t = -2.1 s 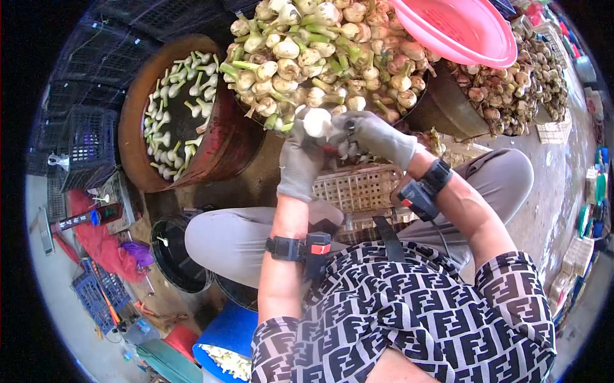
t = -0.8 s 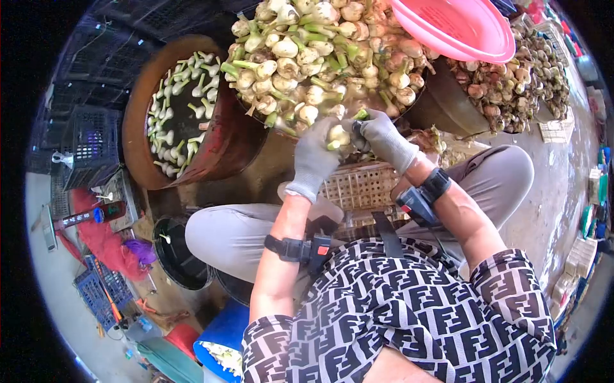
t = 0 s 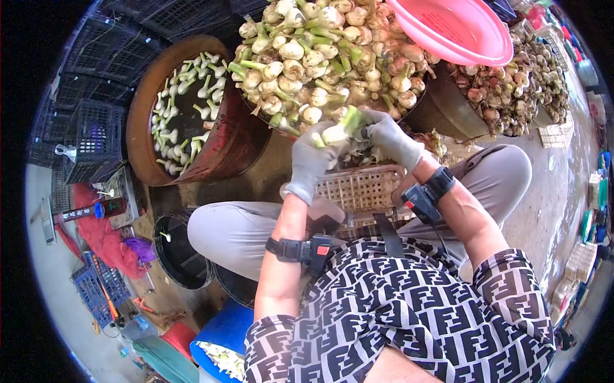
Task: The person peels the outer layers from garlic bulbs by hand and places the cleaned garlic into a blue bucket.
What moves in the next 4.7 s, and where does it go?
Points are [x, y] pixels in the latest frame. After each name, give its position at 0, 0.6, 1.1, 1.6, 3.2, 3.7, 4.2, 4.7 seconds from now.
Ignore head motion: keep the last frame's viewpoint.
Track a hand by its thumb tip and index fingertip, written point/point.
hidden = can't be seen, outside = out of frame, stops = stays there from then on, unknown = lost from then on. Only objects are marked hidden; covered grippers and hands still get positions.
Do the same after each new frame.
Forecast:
white garlic bulb with green stem: [319, 143] [325, 145] [324, 160] [327, 157] [300, 156] hidden hidden hidden
garlic bulb with thick green stem: [335, 134] [337, 136] [334, 139] [334, 131] [320, 132] hidden hidden hidden
garlic bulb with long pale stem: hidden hidden hidden hidden hidden hidden [352, 119] [346, 141]
left hand: [344, 143]/[334, 126] [350, 148]/[338, 127] [317, 125]/[339, 128] [320, 122]/[333, 127] [297, 134]/[298, 123] [180, 248]/[173, 244] [320, 137]/[303, 117] [351, 155]/[341, 124]
right hand: [360, 125]/[352, 120] [345, 125]/[348, 130] [352, 131]/[348, 127] [361, 132]/[354, 126] [401, 147]/[396, 140] [359, 115]/[358, 107] [352, 111]/[349, 111] [349, 131]/[350, 134]

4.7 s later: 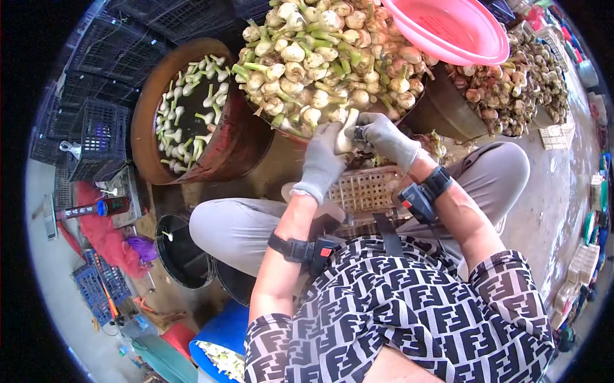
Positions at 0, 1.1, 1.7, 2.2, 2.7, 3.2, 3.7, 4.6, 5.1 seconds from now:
garlic bulb with long pale stem: [344, 139] [342, 137] [337, 134] [341, 139] [336, 127] [313, 114] [322, 159] [329, 151] [328, 151]
garlic bulb with yellowish stem: hidden hidden hidden hidden hidden [362, 126] [362, 122] [341, 138] [340, 138]
left hand: [349, 153]/[340, 122] [329, 134]/[342, 128] [320, 123]/[325, 126] [326, 142]/[325, 133] [323, 128]/[322, 118] [283, 117]/[289, 109] [307, 124]/[315, 126] [355, 150]/[342, 126] [350, 147]/[342, 126]
right hand: [347, 129]/[348, 132] [358, 130]/[353, 126] [361, 130]/[351, 123] [407, 94]/[407, 99] [354, 127]/[349, 104] [391, 120]/[386, 117] [375, 118]/[370, 116] [350, 126]/[352, 128] [356, 131]/[355, 131]

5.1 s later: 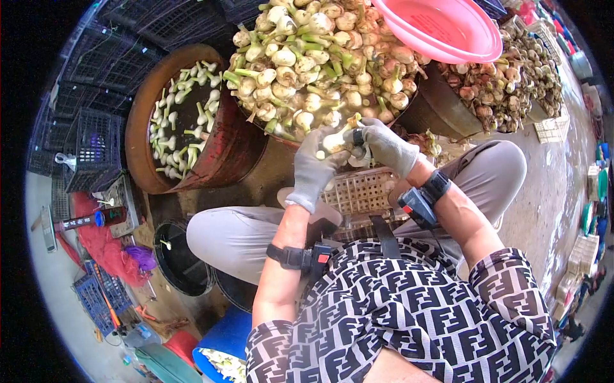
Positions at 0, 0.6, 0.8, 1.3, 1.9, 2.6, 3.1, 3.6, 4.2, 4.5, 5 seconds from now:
garlic bulb with long pale stem: [322, 156] [334, 181] [325, 184] [330, 176] [321, 157] [275, 148] hidden hidden hidden hidden hidden
garlic bulb with yellowish stem: [334, 143] [329, 139] [334, 142] [331, 139] [316, 122] [261, 114] hidden hidden hidden hidden hidden
large garlic bulb with pale stem: hidden hidden hidden hidden hidden hidden hidden [342, 130] [337, 143] [331, 140] [328, 141]
left hand: [344, 152]/[335, 131] [336, 138]/[334, 132] [324, 136]/[336, 142] [331, 138]/[325, 136] [304, 119]/[320, 118] [247, 120]/[257, 112] [167, 256]/[163, 252] [355, 147]/[327, 112] [326, 138]/[341, 133] [318, 132]/[338, 135] [336, 136]/[325, 134]
right hand: [350, 136]/[349, 135] [349, 137]/[343, 130] [359, 149]/[353, 140] [351, 136]/[343, 133] [404, 112]/[401, 111] [338, 114]/[330, 116] [358, 128]/[354, 126] [347, 115]/[349, 119] [354, 132]/[347, 125] [353, 134]/[345, 126] [362, 130]/[353, 119]

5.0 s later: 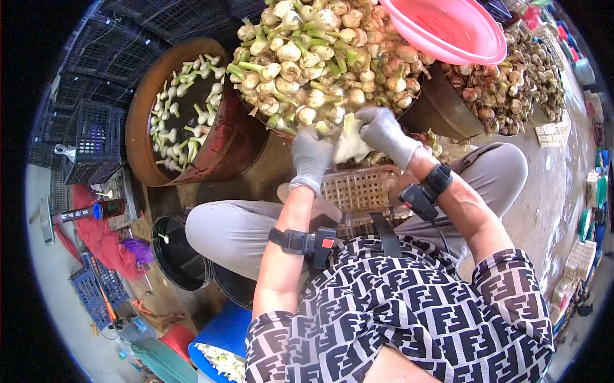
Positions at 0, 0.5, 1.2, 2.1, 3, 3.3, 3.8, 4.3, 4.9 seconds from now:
large garlic bulb with pale stem: [331, 137] [289, 99] hidden hidden hidden hidden hidden hidden hidden
garlic bulb with light green stem: hidden hidden [331, 111] [336, 134] [334, 134] [331, 134] [338, 129] [315, 120] [319, 111]
left hand: [339, 132]/[329, 130] [265, 108]/[259, 96] [309, 126]/[307, 120] [350, 146]/[323, 113] [315, 123]/[341, 127] [322, 123]/[334, 125] [311, 124]/[312, 130] [300, 119]/[304, 115] [305, 125]/[306, 114]
right hand: [366, 127]/[356, 116] [427, 130]/[431, 128] [348, 113]/[348, 106] [342, 122]/[345, 126] [356, 131]/[349, 119] [348, 133]/[346, 121] [355, 134]/[347, 123] [431, 130]/[431, 122] [359, 87]/[352, 82]

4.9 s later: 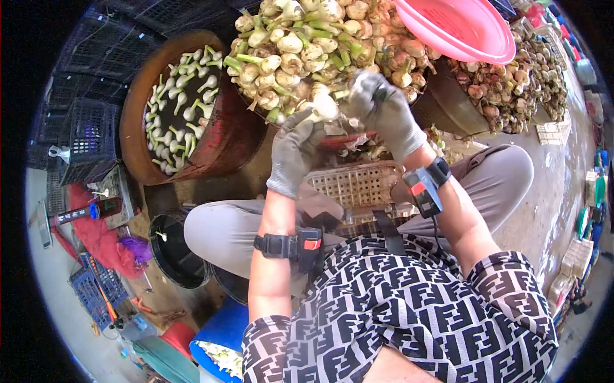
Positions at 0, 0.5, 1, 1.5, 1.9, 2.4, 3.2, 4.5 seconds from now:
garlic bulb with light green stem: [323, 107] [232, 118] [202, 164] [181, 205] [170, 231] stops
round garlic bulb with short green stem: hidden hidden hidden [335, 130] [335, 134] [333, 134] [332, 129] [350, 136]
small peeling knife: [351, 121] [358, 118] [364, 115] [369, 113] [358, 131] hidden hidden hidden
left hand: [309, 123]/[310, 111] [222, 126]/[218, 111] [155, 229]/[145, 221] [353, 138]/[336, 115] [355, 148]/[332, 116] [333, 131]/[332, 121] [312, 122]/[321, 126] [341, 125]/[340, 124]
right hand: [368, 84]/[361, 78] [349, 111]/[340, 105] [348, 104]/[348, 99] [359, 110]/[356, 105] [347, 120]/[348, 123] [353, 130]/[348, 127] [354, 138]/[350, 126] [363, 134]/[360, 123]

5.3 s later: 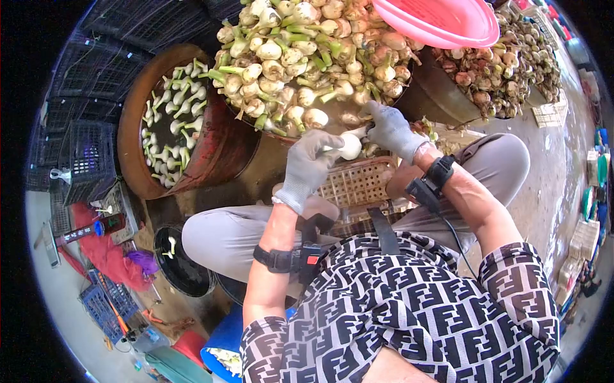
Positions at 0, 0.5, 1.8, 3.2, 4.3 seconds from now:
round garlic bulb with short green stem: [349, 146] [270, 109] hidden hidden hidden
small peeling knife: [358, 132] hidden hidden [343, 130] hidden
left hand: [336, 152]/[338, 143] [246, 122]/[254, 113] [185, 251]/[187, 247] [330, 144]/[318, 123] [298, 126]/[303, 124]
right hand: [368, 127]/[368, 112] [355, 128]/[346, 108] [369, 109]/[366, 106] [335, 126]/[333, 124] [368, 109]/[356, 104]

